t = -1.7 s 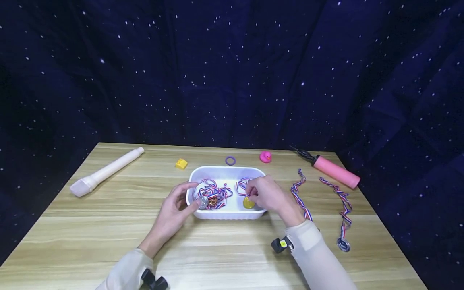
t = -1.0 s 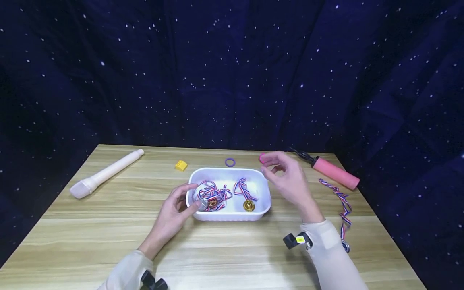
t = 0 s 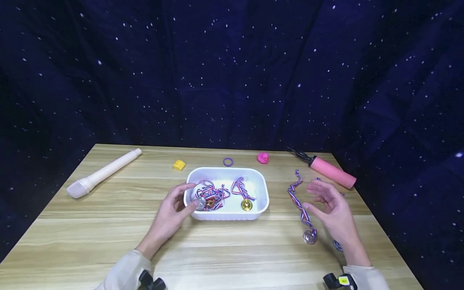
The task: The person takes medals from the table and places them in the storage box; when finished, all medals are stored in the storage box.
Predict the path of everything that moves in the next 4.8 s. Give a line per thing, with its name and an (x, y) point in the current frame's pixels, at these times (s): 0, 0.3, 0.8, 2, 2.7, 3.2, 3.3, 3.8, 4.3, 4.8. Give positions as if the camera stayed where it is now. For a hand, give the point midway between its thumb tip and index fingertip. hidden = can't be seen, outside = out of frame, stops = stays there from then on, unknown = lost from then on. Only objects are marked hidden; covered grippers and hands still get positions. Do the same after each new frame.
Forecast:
silver medal with striped ribbon: (310, 236) (310, 236) (309, 237) (305, 231) (304, 216) (301, 195) (300, 188) (297, 145) (281, 113) (258, 149)
right hand: (303, 192) (303, 207) (302, 224) (295, 230) (296, 214) (294, 193) (294, 186) (294, 143) (280, 111) (256, 147)

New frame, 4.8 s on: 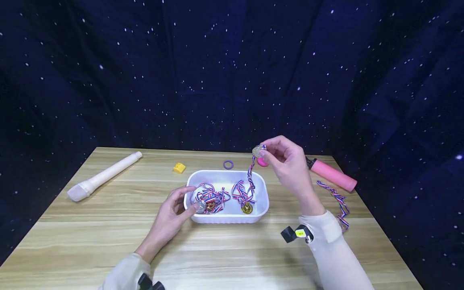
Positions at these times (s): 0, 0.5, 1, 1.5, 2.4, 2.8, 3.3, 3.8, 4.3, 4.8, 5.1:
silver medal with striped ribbon: (258, 151) (252, 173) (247, 189) (244, 200) (245, 206) (240, 210) stops
silver medal with striped ribbon: (343, 216) (343, 216) (343, 216) (343, 216) (343, 216) (343, 216) (343, 216) (343, 216) (343, 216) (345, 245) (345, 243)
right hand: (256, 149) (249, 169) (244, 185) (240, 196) (239, 198) (250, 178) (306, 171) (332, 206) (333, 231) (330, 240) (328, 239)

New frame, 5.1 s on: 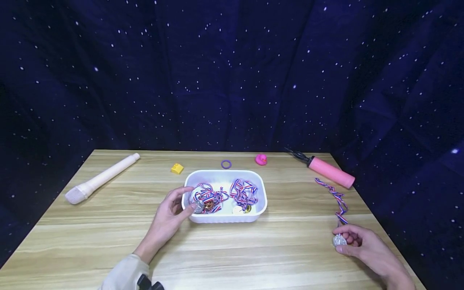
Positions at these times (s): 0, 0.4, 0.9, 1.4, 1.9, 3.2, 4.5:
silver medal with striped ribbon: (339, 240) (334, 234) (331, 219) (329, 177) (306, 136) (255, 160) (244, 192)
right hand: (327, 237) (324, 228) (325, 217) (322, 177) (300, 137) (249, 161) (242, 189)

